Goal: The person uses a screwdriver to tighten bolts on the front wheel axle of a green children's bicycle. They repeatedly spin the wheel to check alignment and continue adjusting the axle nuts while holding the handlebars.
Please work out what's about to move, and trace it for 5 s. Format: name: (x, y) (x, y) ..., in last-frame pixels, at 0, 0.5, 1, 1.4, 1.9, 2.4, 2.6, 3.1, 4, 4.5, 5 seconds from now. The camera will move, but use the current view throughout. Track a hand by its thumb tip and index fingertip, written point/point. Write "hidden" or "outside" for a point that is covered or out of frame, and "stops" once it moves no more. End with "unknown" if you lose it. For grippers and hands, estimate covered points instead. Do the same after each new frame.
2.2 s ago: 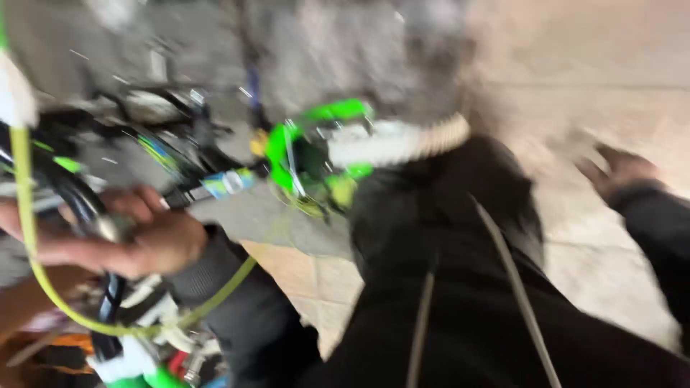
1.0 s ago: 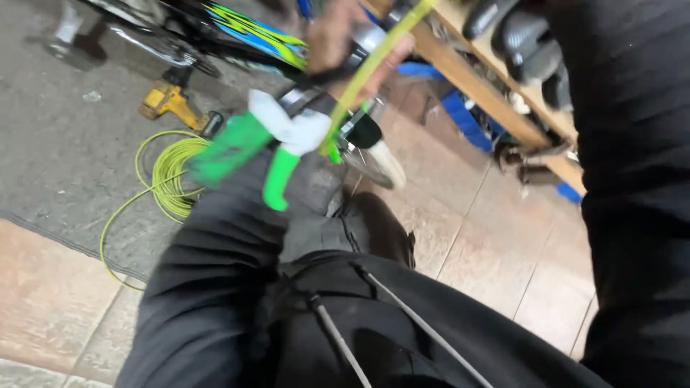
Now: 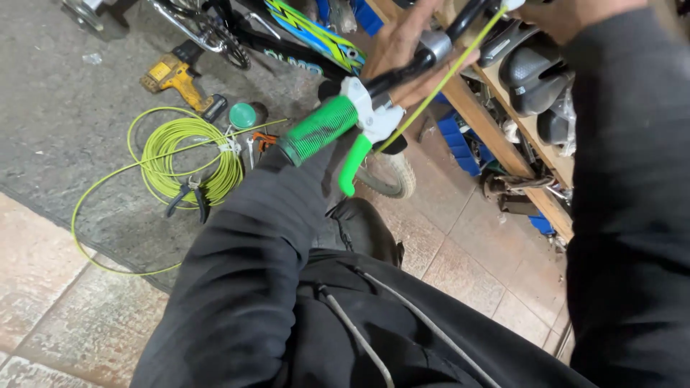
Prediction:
green and black children's bicycle: (340, 59) (318, 41) (317, 17) (364, 29) (371, 23) (387, 22) (374, 18) (379, 28) (374, 40) (370, 40) (365, 39)
black and orange screwdriver: (262, 149) (262, 149) (262, 149) (262, 149) (262, 152) (261, 157) (278, 164) (291, 158) (303, 156) (296, 155) (293, 156)
left hand: (467, 57)/outside (301, 62)/(281, 31) (277, 171)/(269, 162) (226, 214)/(220, 212) (280, 164)/(268, 155) (271, 169)/(276, 170) (291, 174)/(291, 168) (306, 167)/(304, 161) (304, 159)/(312, 162) (306, 156)/(309, 154) (298, 154)/(302, 153)

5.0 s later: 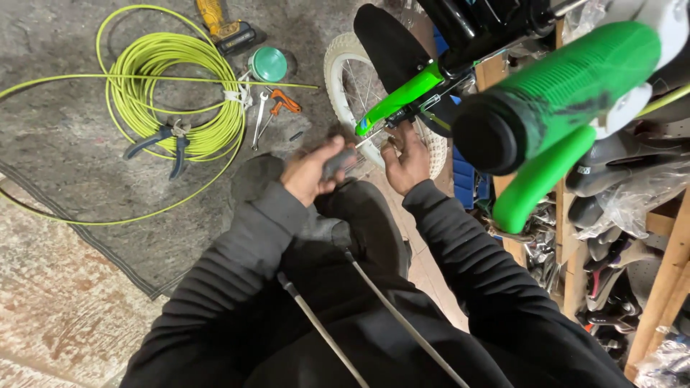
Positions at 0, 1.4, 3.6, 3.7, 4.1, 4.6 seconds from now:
green and black children's bicycle: (474, 38) (467, 52) outside outside (431, 10) (509, 49)
black and orange screwdriver: (349, 152) (358, 135) (484, 195) (485, 188) (474, 156) (418, 268)
right hand: (387, 147)/(398, 119) (381, 148)/(399, 109) (444, 184)/(451, 182) (443, 179)/(452, 178) (431, 158)/(447, 140) (408, 265)/(406, 271)

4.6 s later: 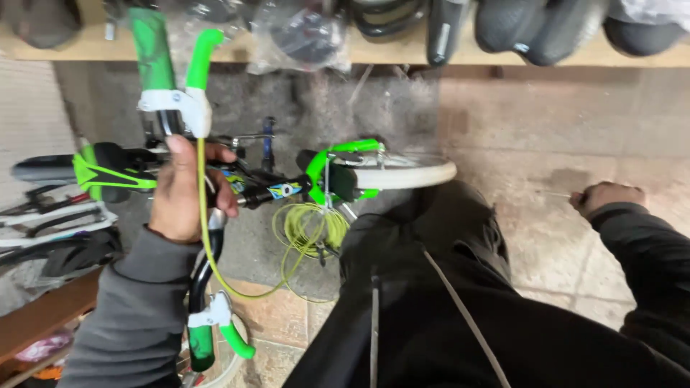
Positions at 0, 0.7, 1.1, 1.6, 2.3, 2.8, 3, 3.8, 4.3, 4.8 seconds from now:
green and black children's bicycle: (275, 191) (283, 176) (281, 186) (280, 187) (246, 184) (246, 184) (246, 184) (265, 184) (257, 176) (279, 176)
black and orange screwdriver: (574, 196) (481, 162) (414, 150) (400, 134) (448, 172) (507, 192) (467, 177) (344, 140) stops
left hand: (174, 142)/(233, 162) (206, 128)/(251, 155) (225, 158)/(258, 175) (234, 172)/(265, 182) (228, 272)/(235, 274) (367, 193)/(367, 191) (361, 197)/(361, 196) (321, 172)/(318, 176) (333, 151)/(329, 150) (337, 173)/(332, 171)
right hand: (567, 196)/(582, 198) (474, 170)/(480, 165) (420, 158)/(413, 145) (407, 146)/(400, 132) (438, 181)/(437, 173) (494, 200)/(496, 194) (453, 183)/(448, 170) (348, 156)/(342, 152) (346, 155)/(341, 145) (347, 148)/(341, 142)

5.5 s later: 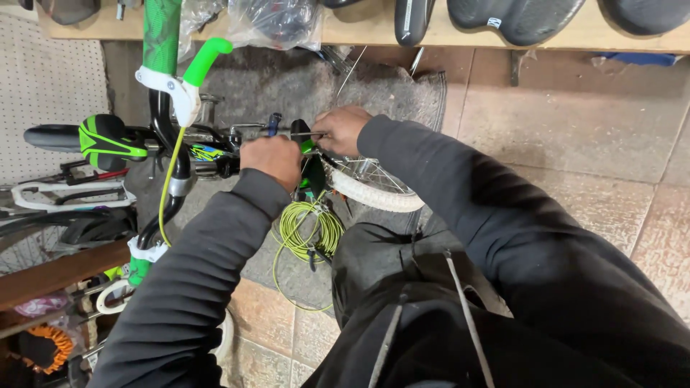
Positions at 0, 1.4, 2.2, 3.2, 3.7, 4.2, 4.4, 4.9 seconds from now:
green and black children's bicycle: (232, 160) (235, 166) (221, 162) (233, 169) (218, 146) (215, 117) (213, 126) (255, 167)
black and orange screwdriver: (316, 134) (312, 136) hidden (317, 133) hidden hidden hidden (393, 181)
small silver wrench: hidden (301, 161) hidden (306, 159) hidden hidden hidden (191, 44)
left hand: (290, 156)/(286, 158) (303, 165)/(294, 168) (316, 144)/(315, 146) (296, 168)/(295, 166) (322, 142)/(322, 140) (335, 141)/(337, 137) (348, 139)/(346, 135) (240, 94)/outside
right hand: (323, 145)/(317, 140) (319, 145)/(312, 137) (328, 144)/(313, 124) (322, 151)/(317, 144) (326, 152)/(322, 143) (345, 141)/(335, 127) (339, 139)/(328, 118) (377, 194)/(382, 174)

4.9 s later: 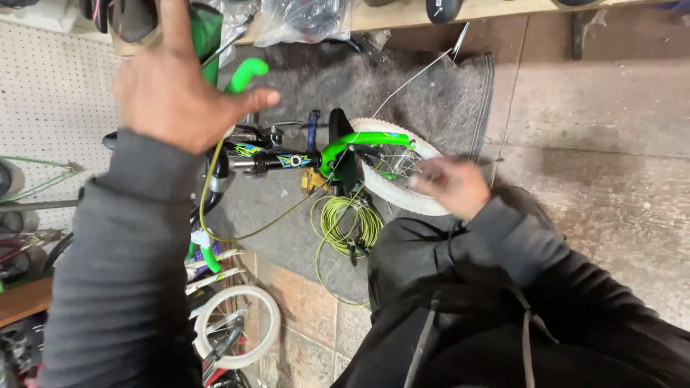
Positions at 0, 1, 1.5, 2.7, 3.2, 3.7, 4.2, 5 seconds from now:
green and black children's bicycle: (282, 161) (281, 157) (276, 169) (283, 168) (295, 146) (295, 146) (292, 154) (215, 171)
black and orange screwdriver: (429, 172) (402, 188) (398, 178) (578, 230) (455, 210) hidden hidden hidden
right hand: (412, 187)/(418, 166) (393, 191)/(407, 176) (387, 189)/(390, 156) (559, 230)/(576, 222) (447, 225)/(450, 208) (385, 227)/(391, 204) (415, 168)/(409, 131) (537, 144)/(545, 131)

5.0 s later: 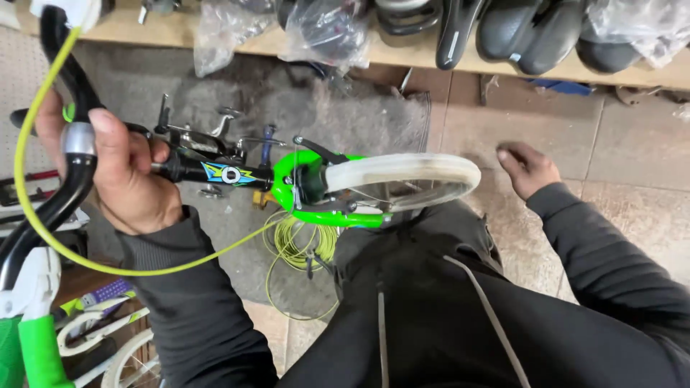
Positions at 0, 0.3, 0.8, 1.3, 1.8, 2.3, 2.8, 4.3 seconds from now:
green and black children's bicycle: (226, 174) (230, 168) (166, 178) (166, 188) (188, 195) (130, 216) (97, 236) (121, 225)
left hand: (107, 121)/(59, 97) (100, 111)/(51, 87) outside outside outside/(21, 209) outside outside outside
right hand: (500, 157)/(501, 149) (421, 163)/(413, 123) (521, 226)/(529, 225) (484, 195)/(485, 194) (433, 225)/(433, 164) (493, 230)/(497, 220) (469, 154)/(420, 162) (519, 219)/(482, 174)

